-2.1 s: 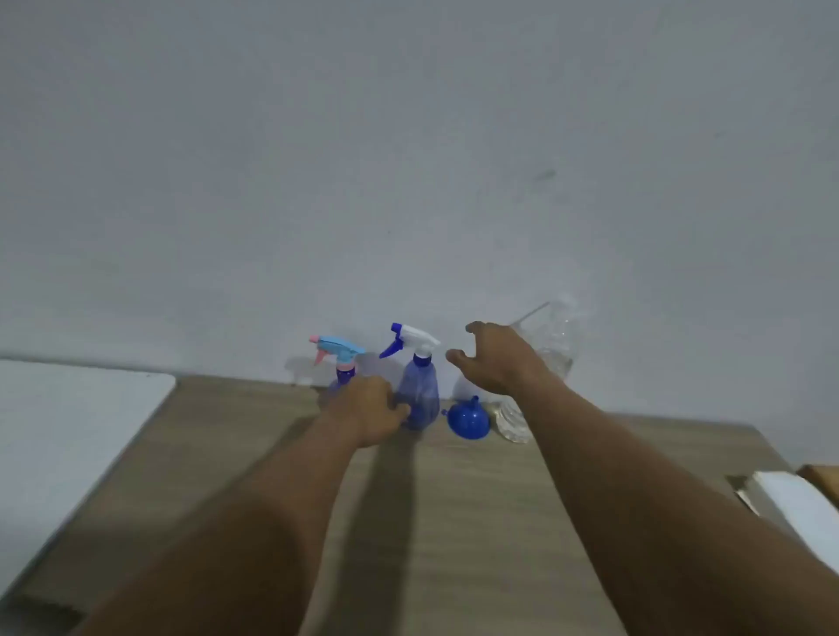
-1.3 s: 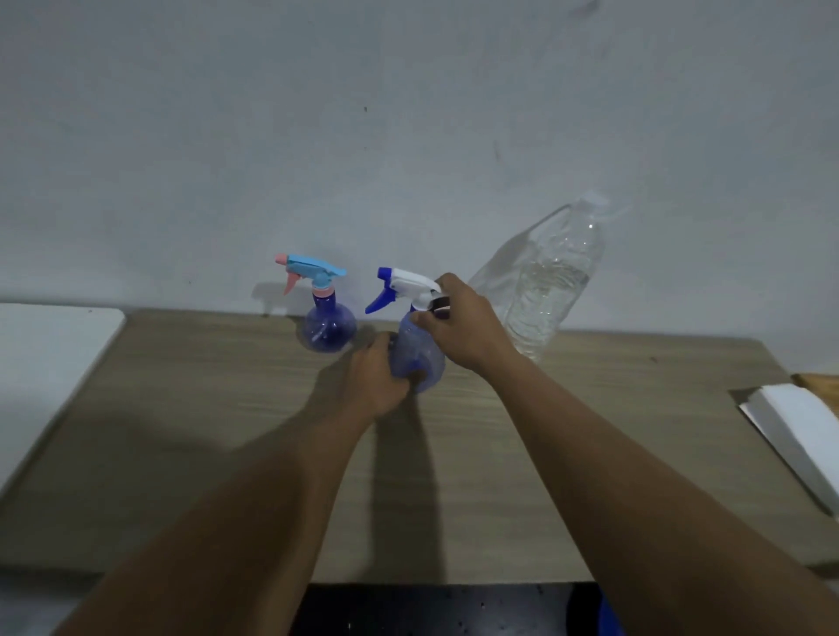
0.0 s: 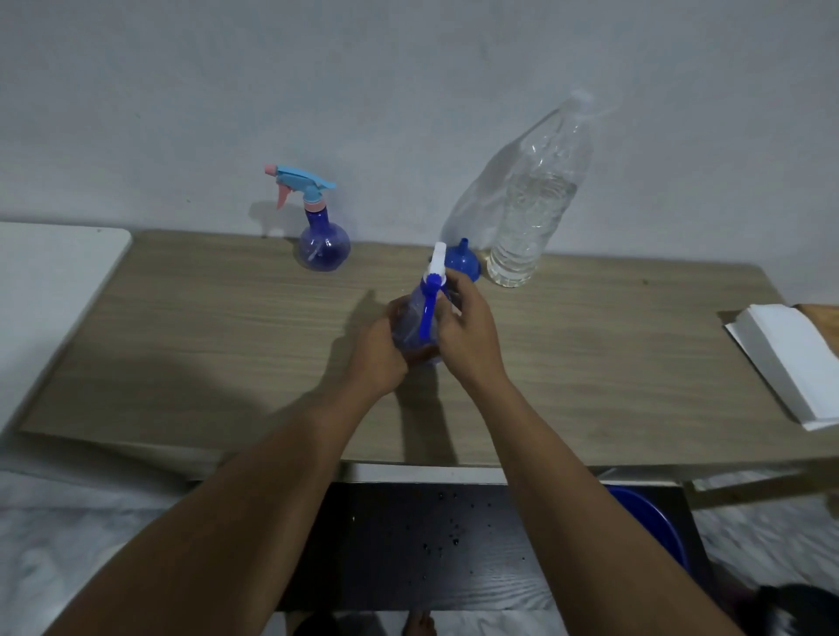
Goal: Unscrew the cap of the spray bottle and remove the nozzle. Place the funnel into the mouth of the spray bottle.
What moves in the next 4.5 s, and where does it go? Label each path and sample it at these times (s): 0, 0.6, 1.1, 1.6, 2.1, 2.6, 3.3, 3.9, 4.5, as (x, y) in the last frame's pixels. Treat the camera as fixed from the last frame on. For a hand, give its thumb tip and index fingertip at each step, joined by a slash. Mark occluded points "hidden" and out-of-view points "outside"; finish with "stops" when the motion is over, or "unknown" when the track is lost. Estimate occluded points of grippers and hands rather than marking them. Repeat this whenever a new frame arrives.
white and blue spray nozzle with tube: (435, 271) (437, 269) (434, 268) (437, 268) (435, 267) (452, 233) (570, 99) (487, 334) (479, 342)
left hand: (433, 343)/(418, 312) (435, 348)/(414, 306) (422, 341)/(408, 299) (439, 348)/(416, 300) (438, 348)/(420, 303) (432, 353)/(413, 300) (428, 355)/(411, 304) (428, 347)/(404, 293) (426, 343)/(400, 291)
right hand: (429, 294)/(433, 272) (426, 299)/(433, 276) (424, 296)/(434, 271) (437, 288)/(438, 241) (432, 289)/(438, 242) (442, 265)/(458, 206) (550, 139)/(566, 99) (496, 342)/(495, 326) (487, 312)/(493, 278)

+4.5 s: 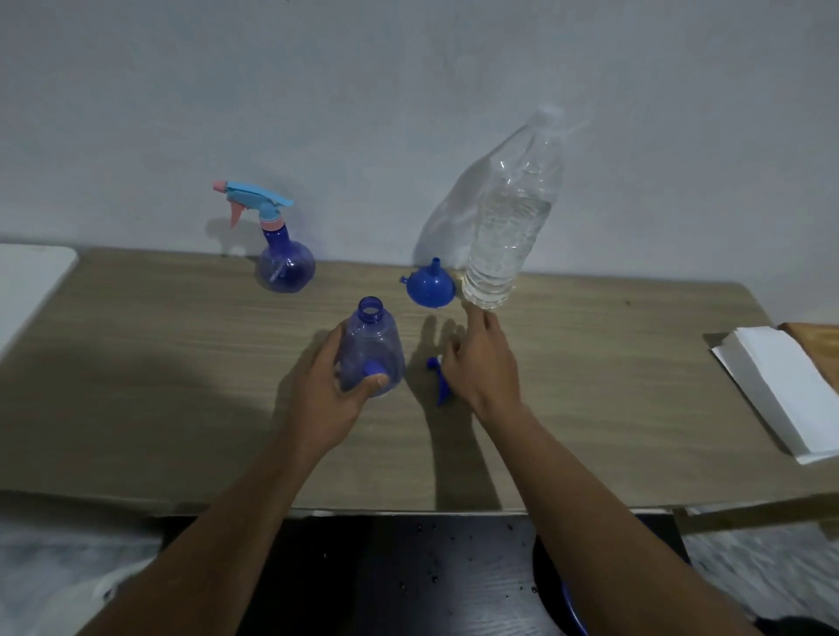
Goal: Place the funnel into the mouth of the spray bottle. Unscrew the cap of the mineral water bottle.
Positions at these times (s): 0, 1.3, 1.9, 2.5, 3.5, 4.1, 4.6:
translucent blue spray bottle body: (371, 350) (362, 349) (364, 351) (357, 352) (344, 345) stops
blue plastic funnel: (430, 285) (402, 258) (354, 273) (351, 282) (336, 279) stops
large clear water bottle: (513, 219) (513, 219) (513, 219) (513, 219) (513, 219) (538, 194) (575, 209)
small white bottle cap: (549, 115) (549, 115) (549, 115) (549, 115) (549, 115) (549, 115) (571, 124)
left hand: (387, 376)/(359, 318) (374, 380)/(350, 326) (375, 379)/(346, 325) (366, 382)/(339, 323) (388, 409)/(374, 399) (534, 240)/(473, 203) (542, 242)/(497, 215)
right hand: (456, 339)/(463, 302) (391, 259)/(416, 196) (348, 314)/(379, 266) (333, 312)/(375, 241) (440, 229)/(477, 198) (533, 127)/(556, 98) (562, 134)/(566, 114)

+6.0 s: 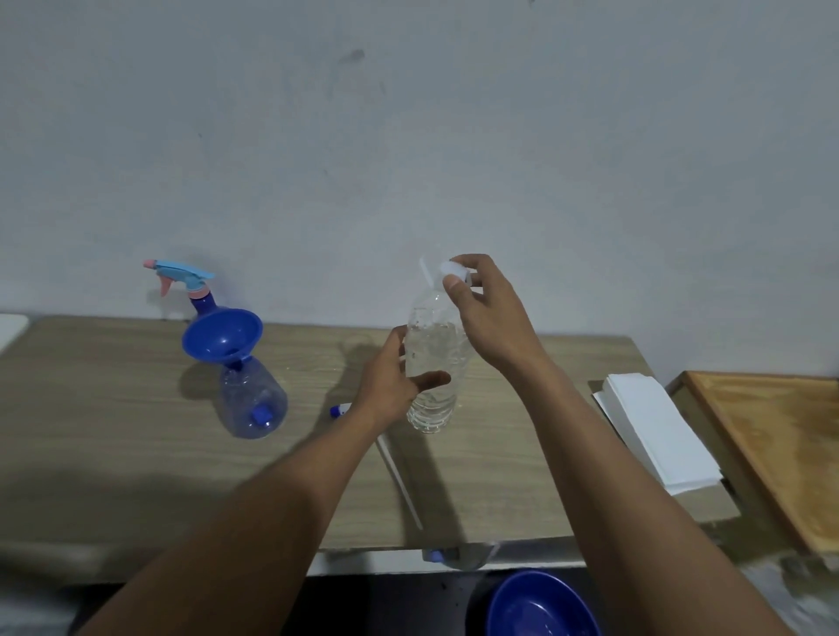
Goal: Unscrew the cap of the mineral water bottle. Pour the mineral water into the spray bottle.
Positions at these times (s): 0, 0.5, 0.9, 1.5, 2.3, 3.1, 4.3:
blue plastic funnel: (223, 337) (223, 337) (223, 337) (223, 337) (223, 337) (223, 337) (240, 333)
large clear water bottle: (437, 350) (436, 350) (437, 346) (430, 335) (432, 339) (414, 333) (340, 305)
small white bottle cap: (452, 273) (449, 271) (453, 263) (467, 418) (447, 454) stops
left hand: (457, 374)/(423, 329) (452, 374)/(421, 328) (452, 370)/(421, 324) (441, 364)/(412, 321) (433, 383)/(402, 329) (259, 337)/(169, 300) (253, 341)/(209, 306)
right hand: (447, 274)/(452, 262) (448, 271)/(446, 260) (446, 271)/(447, 252) (462, 421)/(467, 402) (452, 426)/(465, 404) (387, 326)/(456, 277) (349, 315)/(337, 230)

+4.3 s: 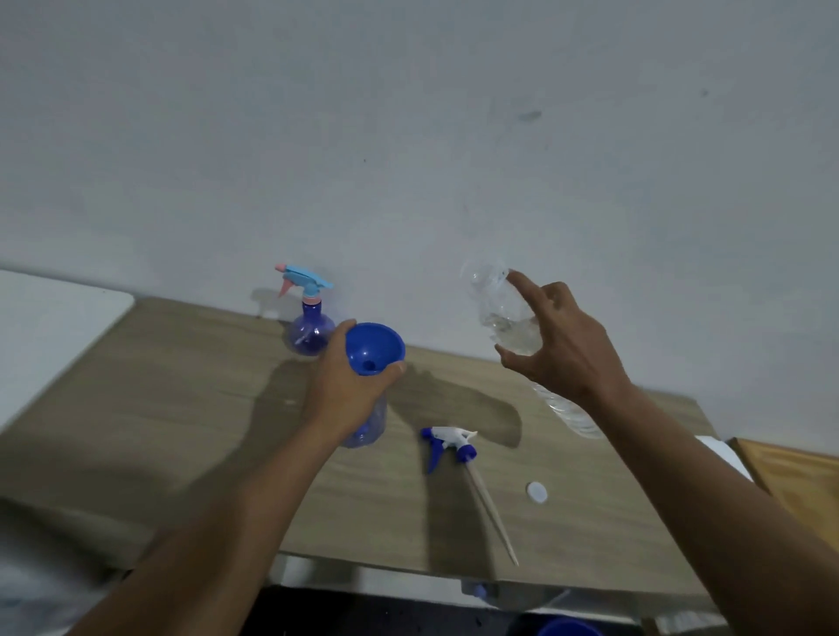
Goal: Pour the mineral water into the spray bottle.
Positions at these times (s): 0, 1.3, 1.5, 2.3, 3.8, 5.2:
large clear water bottle: (527, 346) (489, 363) (488, 359) (484, 351) (485, 354) (526, 361)
right hand: (499, 351)/(509, 273) (466, 364)/(434, 294) (465, 360)/(430, 290) (464, 362)/(427, 292) (471, 365)/(432, 298) (503, 347)/(573, 308)

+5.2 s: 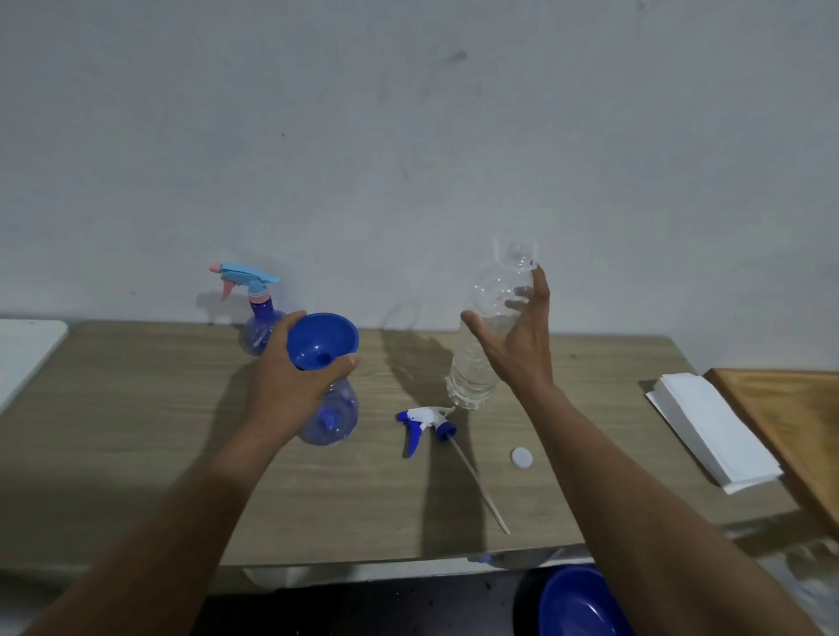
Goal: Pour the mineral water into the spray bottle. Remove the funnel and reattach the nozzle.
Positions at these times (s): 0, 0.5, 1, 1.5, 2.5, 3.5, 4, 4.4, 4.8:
white and blue spray nozzle with tube: (426, 418) (426, 418) (426, 418) (426, 418) (426, 418) (413, 403) (366, 203) (319, 254) (301, 331)
blue plastic funnel: (323, 342) (321, 344) (315, 343) (317, 335) (380, 363) (371, 383) stops
left hand: (353, 355)/(307, 312) (355, 352)/(302, 304) (345, 392)/(307, 358) (329, 398)/(315, 371) (337, 408)/(321, 369) (337, 413)/(324, 373) (334, 416)/(324, 379) (337, 415)/(327, 376) (343, 411)/(326, 370)
right hand: (465, 317)/(532, 265) (475, 317)/(567, 257) (299, 357)/(338, 273) (302, 359)/(301, 304) (367, 380)/(390, 354) (412, 415)/(413, 400) (364, 220)/(383, 184) (322, 270)/(333, 239) (309, 348)/(309, 318)

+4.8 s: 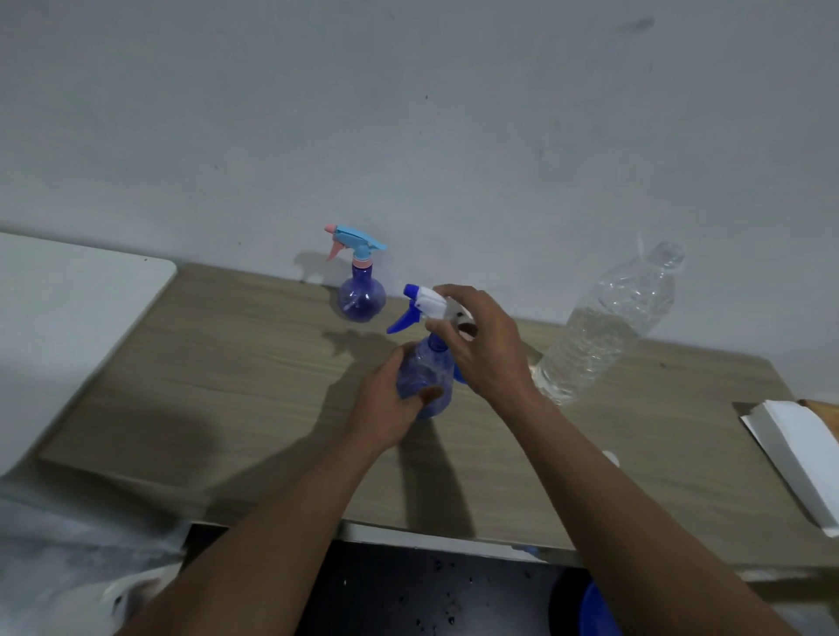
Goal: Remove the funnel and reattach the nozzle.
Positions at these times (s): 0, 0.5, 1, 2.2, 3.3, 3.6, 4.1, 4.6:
white and blue spray nozzle with tube: (431, 304) (426, 310) (430, 313) (449, 309) (458, 314) stops
right hand: (432, 322)/(434, 292) (426, 329)/(426, 300) (433, 340)/(441, 335) (416, 345)/(441, 336) (418, 345)/(446, 332) (429, 339)/(439, 334) (419, 346)/(446, 335) (421, 344)/(447, 335)

